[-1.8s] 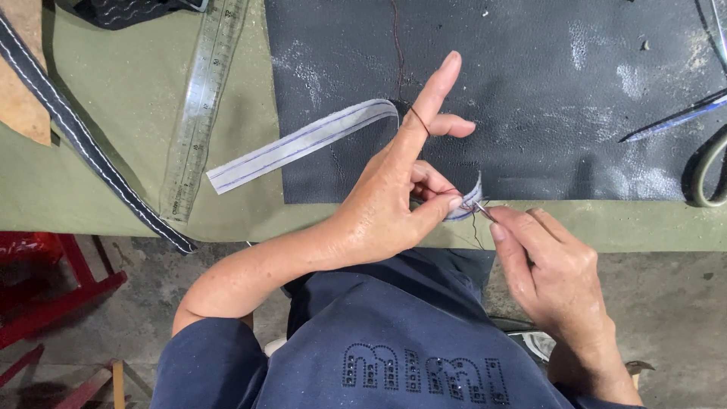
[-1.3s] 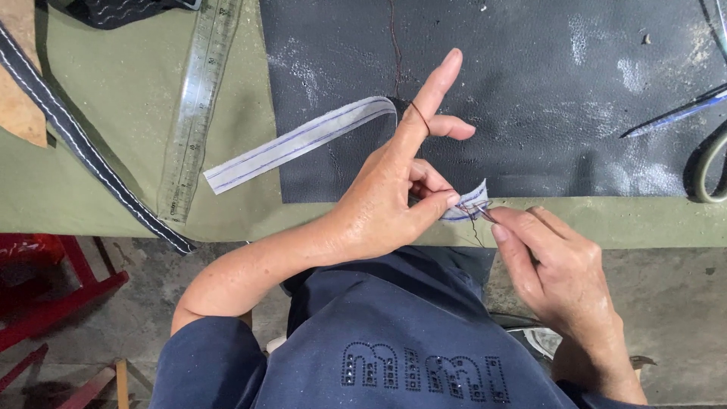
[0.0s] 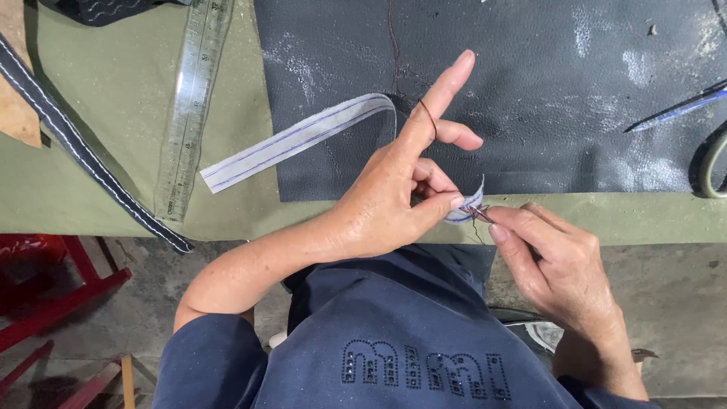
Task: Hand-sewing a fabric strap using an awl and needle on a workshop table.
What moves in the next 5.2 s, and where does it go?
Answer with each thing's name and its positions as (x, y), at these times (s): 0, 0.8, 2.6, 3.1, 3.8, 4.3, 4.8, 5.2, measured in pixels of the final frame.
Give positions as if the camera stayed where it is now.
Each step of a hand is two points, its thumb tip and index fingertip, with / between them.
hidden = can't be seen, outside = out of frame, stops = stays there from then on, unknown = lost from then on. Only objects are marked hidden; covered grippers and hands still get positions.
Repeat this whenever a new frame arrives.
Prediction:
white and black strap with blue lines: (358, 110) (362, 110) (311, 142) (354, 122) (344, 119) (355, 119) (324, 126) (383, 106)
wooden-handled awl: (484, 217) (487, 215) hidden (618, 206) (626, 215) (637, 226) stops
dark red thread: (428, 116) (432, 119) (358, 76) (412, 102) (397, 107) (453, 140) (380, 38) (384, 51)
left hand: (455, 201)/(460, 66) (452, 198)/(462, 67) (412, 149)/(367, 5) (453, 182)/(447, 29) (445, 181)/(427, 42) (460, 191)/(504, 104) (422, 150)/(449, 79) (329, 84)/(341, 68)

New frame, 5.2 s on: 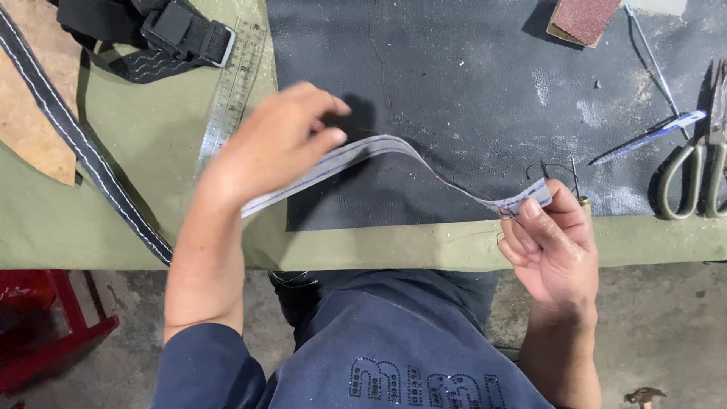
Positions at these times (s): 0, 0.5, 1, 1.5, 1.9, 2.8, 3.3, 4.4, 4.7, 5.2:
white and black strap with blue lines: (384, 144) (385, 148) (373, 155) (385, 149) (364, 163) (363, 164) (371, 161) (384, 158) (391, 155) (394, 153)
dark red thread: (384, 91) (384, 91) (384, 91) (384, 91) (384, 91) (384, 110) (385, 107) (388, 109) (388, 122) (388, 122)
left hand: (340, 127)/(349, 115) (493, 208)/(521, 191) (475, 199)/(459, 211) (490, 218)/(478, 199) (481, 192)/(524, 177) (477, 235)/(526, 177) (480, 241)/(526, 149) (476, 242)/(496, 167) (482, 223)/(493, 154) (482, 224)/(513, 172)
right hand: (530, 206)/(532, 212) (525, 210)/(529, 221) (528, 211)/(535, 224) (524, 216)/(532, 224) (515, 218)/(528, 200) (536, 211)/(524, 200) (527, 212)/(522, 212) (515, 212)/(509, 192) (494, 230)/(495, 198) (517, 221)/(518, 208)

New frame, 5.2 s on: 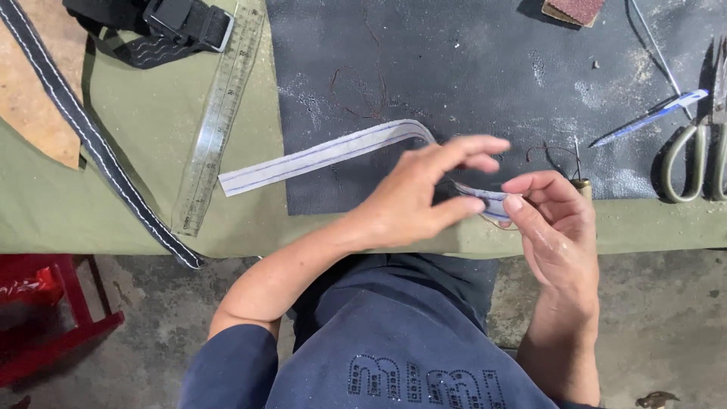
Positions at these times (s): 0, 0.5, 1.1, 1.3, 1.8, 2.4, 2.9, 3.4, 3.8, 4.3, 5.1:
white and black strap with blue lines: (386, 133) (379, 147) (372, 158) (385, 148) (388, 142) (395, 137) (391, 139) (396, 139) (404, 139) (394, 142) (394, 141)
left hand: (474, 200)/(503, 145) (473, 199)/(499, 166) (461, 218)/(497, 170) (459, 190)/(495, 165) (446, 189)/(497, 164) (464, 198)/(465, 177) (468, 195)/(457, 140) (479, 213)/(457, 149) (479, 218)/(461, 143) (476, 229)/(474, 148) (477, 227)/(480, 161)
right hand: (511, 200)/(512, 188) (506, 204)/(501, 204) (511, 209)/(510, 214) (514, 208)/(516, 214) (521, 205)/(524, 216) (517, 221)/(532, 219) (485, 246)/(500, 242) (497, 233)/(495, 237) (489, 232)/(504, 239) (503, 239)/(516, 243) (495, 236)/(507, 244)

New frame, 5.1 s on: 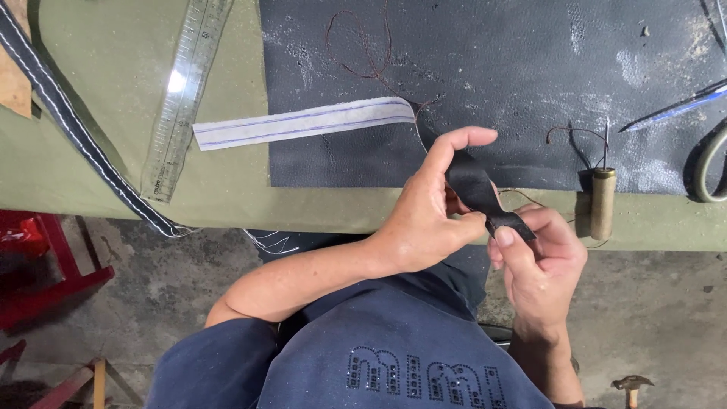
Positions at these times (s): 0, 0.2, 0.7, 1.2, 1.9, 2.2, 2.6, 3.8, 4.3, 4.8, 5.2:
white and black strap with blue lines: (395, 110) (396, 110) (395, 112) (396, 113) (383, 127) (371, 135) (375, 129) (365, 120) (353, 110) (360, 109) (382, 109)
dark red thread: (384, 70) (384, 70) (384, 70) (384, 70) (384, 70) (384, 70) (384, 70) (384, 70) (384, 70) (464, 44) (502, 81)
left hand: (482, 219)/(494, 141) (481, 217)/(492, 150) (479, 202)/(486, 142) (477, 195)/(484, 144) (475, 225)/(475, 170) (456, 238)/(458, 186) (466, 244)/(448, 177) (454, 95)/(434, 45) (431, 38)/outside (475, 73)/(472, 18) (492, 90)/(490, 106)
right hand: (501, 229)/(513, 238) (508, 229)/(516, 230) (541, 225)/(521, 221) (508, 233)/(508, 242) (519, 240)/(512, 256) (510, 248)/(504, 265) (500, 241)/(488, 245) (522, 88)/(517, 110) (501, 20)/(485, 39) (534, 14)/(521, 25) (565, 25)/(551, 39)

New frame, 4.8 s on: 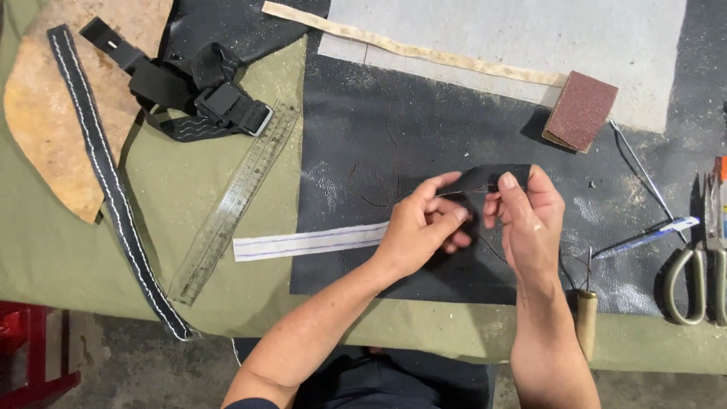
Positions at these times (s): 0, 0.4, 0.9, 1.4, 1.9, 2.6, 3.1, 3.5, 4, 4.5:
white and black strap with blue lines: (373, 234) (392, 237) (376, 239) (404, 236) (363, 239) (377, 226) (386, 237) (344, 252) (326, 248) (424, 210)
wooden-handled awl: (586, 318) (586, 318) (586, 318) (586, 318) (586, 318) (586, 318) (586, 318) (584, 294) (509, 239) (499, 236)
dark red thread: (454, 193) (486, 222) (480, 218) (404, 48) (433, 76) (435, 232) (425, 138) stops
left hand: (464, 214)/(459, 176) (479, 229)/(478, 239) (472, 213)/(471, 227) outside (481, 213)/(476, 203) (354, 123)/(358, 127) (391, 146)/(392, 149) (462, 249)/(460, 258) (452, 234)/(455, 233) (439, 223)/(451, 204)
right hand: (504, 177)/(495, 183) (526, 191)/(518, 198) (506, 195)/(504, 206) (527, 187)/(533, 209) (527, 180)/(515, 194) (489, 315)/(472, 318) outside (574, 298)/(589, 296) (481, 248)/(480, 237) (472, 233)/(472, 234)

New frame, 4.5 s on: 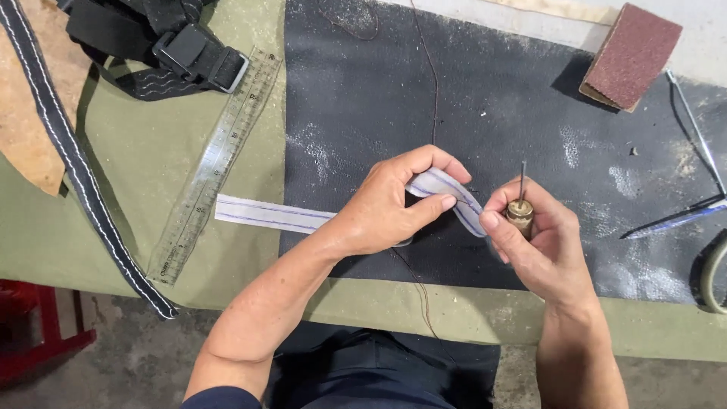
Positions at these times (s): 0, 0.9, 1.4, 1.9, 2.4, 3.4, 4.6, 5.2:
white and black strap with blue lines: (432, 184) (421, 174) (420, 176) (421, 177) (423, 182) (433, 205) (437, 242) (463, 253)
wooden-handled awl: (520, 216) (504, 267) (502, 267) (504, 268) (503, 266) (487, 195) (515, 219) (509, 228)
dark red thread: (435, 97) (435, 97) (435, 97) (435, 97) (435, 97) (435, 97) (403, 136) (453, 150)
left hand: (449, 201)/(465, 179) (444, 192)/(457, 137) (443, 194)/(457, 136) (443, 195)/(457, 137) (448, 191)/(456, 153) (469, 196)/(468, 172) (461, 215)/(463, 230) (488, 229)/(483, 128)
right hand: (488, 212)/(488, 213) (483, 226)/(452, 203) (483, 226)/(454, 201) (484, 226)/(455, 202) (483, 224)/(460, 197) (492, 203)/(487, 183) (501, 203)/(504, 185) (488, 214)/(487, 198)

